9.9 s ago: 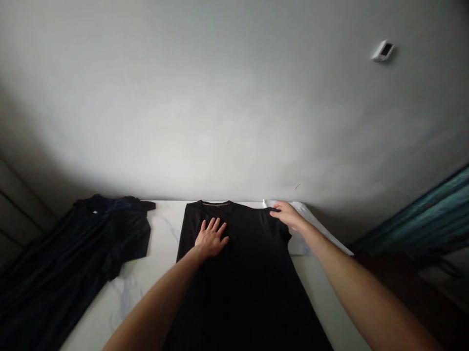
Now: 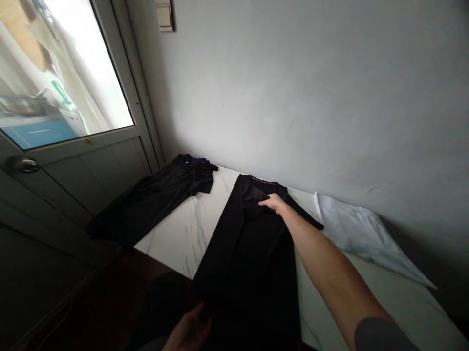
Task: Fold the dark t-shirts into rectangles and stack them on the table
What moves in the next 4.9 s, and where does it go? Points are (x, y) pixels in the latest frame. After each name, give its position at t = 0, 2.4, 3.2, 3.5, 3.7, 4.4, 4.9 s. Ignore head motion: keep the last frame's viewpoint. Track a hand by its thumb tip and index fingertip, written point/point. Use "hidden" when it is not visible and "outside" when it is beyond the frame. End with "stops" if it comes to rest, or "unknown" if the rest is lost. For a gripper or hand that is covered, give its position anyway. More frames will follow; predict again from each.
black crew-neck t-shirt: (255, 252) (255, 248) (256, 231) (258, 226) (256, 222) stops
right hand: (257, 204)/(260, 200) (282, 208)/(287, 194) (309, 214)/(311, 215) (310, 183)/(313, 184) (285, 176)/(289, 176) (278, 202)/(277, 196) (270, 205)/(274, 198)

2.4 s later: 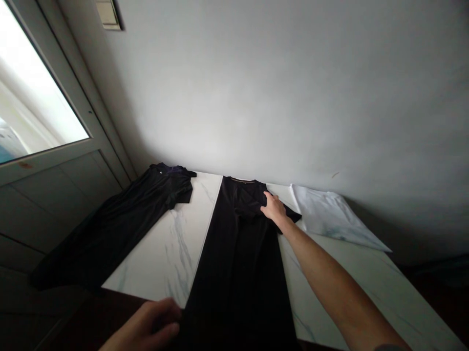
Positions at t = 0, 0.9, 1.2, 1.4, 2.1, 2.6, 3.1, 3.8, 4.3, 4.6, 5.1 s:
black crew-neck t-shirt: (243, 252) (243, 233) (243, 229) (241, 226) (242, 227) (240, 226) (240, 224) (241, 215) (239, 227) (236, 249) (237, 259)
right hand: (263, 206)/(266, 192) (288, 208)/(290, 208) (284, 180)/(287, 179) (262, 176)/(265, 175) (259, 201)/(258, 195) (253, 205)/(255, 197) (265, 187)/(260, 183) (260, 182)/(263, 183) (272, 196)/(270, 192) (260, 275)/(262, 272) (263, 340)/(268, 342)

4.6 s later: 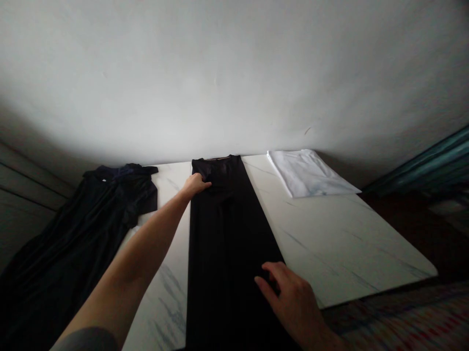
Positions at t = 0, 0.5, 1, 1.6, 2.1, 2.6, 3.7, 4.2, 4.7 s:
black crew-neck t-shirt: (229, 244) (232, 257) (232, 259) (233, 259) (233, 260) (233, 258) (229, 240) (230, 237) (226, 230)
left hand: (210, 186)/(205, 186) (212, 181)/(205, 180) (212, 180)/(209, 181) (217, 190)/(211, 185) (217, 180)/(213, 180) (204, 190)/(200, 175) (196, 188)/(205, 180) (199, 187)/(206, 184) (197, 181)/(205, 178)
right hand: (262, 277)/(263, 271) (278, 332)/(281, 322) (271, 324)/(266, 329) outside outside outside unknown

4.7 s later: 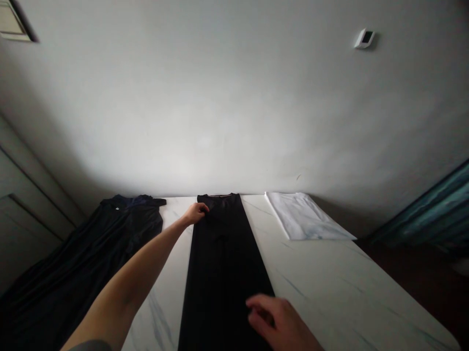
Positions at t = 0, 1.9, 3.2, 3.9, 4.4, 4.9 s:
black crew-neck t-shirt: (226, 268) (230, 301) outside (222, 264) stops
left hand: (202, 214)/(209, 212) outside outside (197, 216)/(195, 217) (192, 244)/(187, 237) (193, 285)/(185, 286)
right hand: (251, 313)/(248, 303) outside outside (238, 214)/(238, 214) (246, 234)/(248, 231) (255, 274)/(265, 282)

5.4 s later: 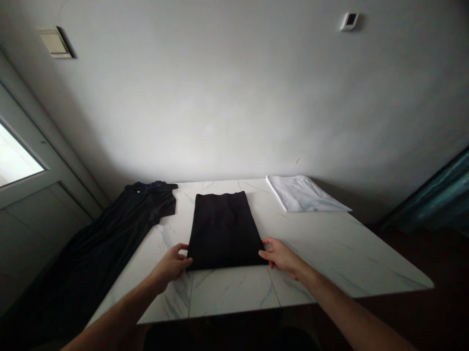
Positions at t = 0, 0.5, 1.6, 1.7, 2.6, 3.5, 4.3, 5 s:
black crew-neck t-shirt: (224, 229) (225, 246) (227, 252) (228, 252) (227, 251) stops
left hand: (197, 257)/(191, 251) (187, 283)/(182, 272) (201, 203)/(198, 207) (199, 201)/(198, 208) (222, 213)/(222, 205) (218, 238)/(218, 224) (212, 275)/(214, 254) (184, 292)/(180, 292)
right hand: (257, 253)/(259, 248) (265, 280)/(264, 262) (245, 200)/(248, 204) (246, 200)/(248, 205) (225, 214)/(228, 205) (228, 232)/(233, 219) (224, 280)/(228, 254) (265, 277)/(270, 276)

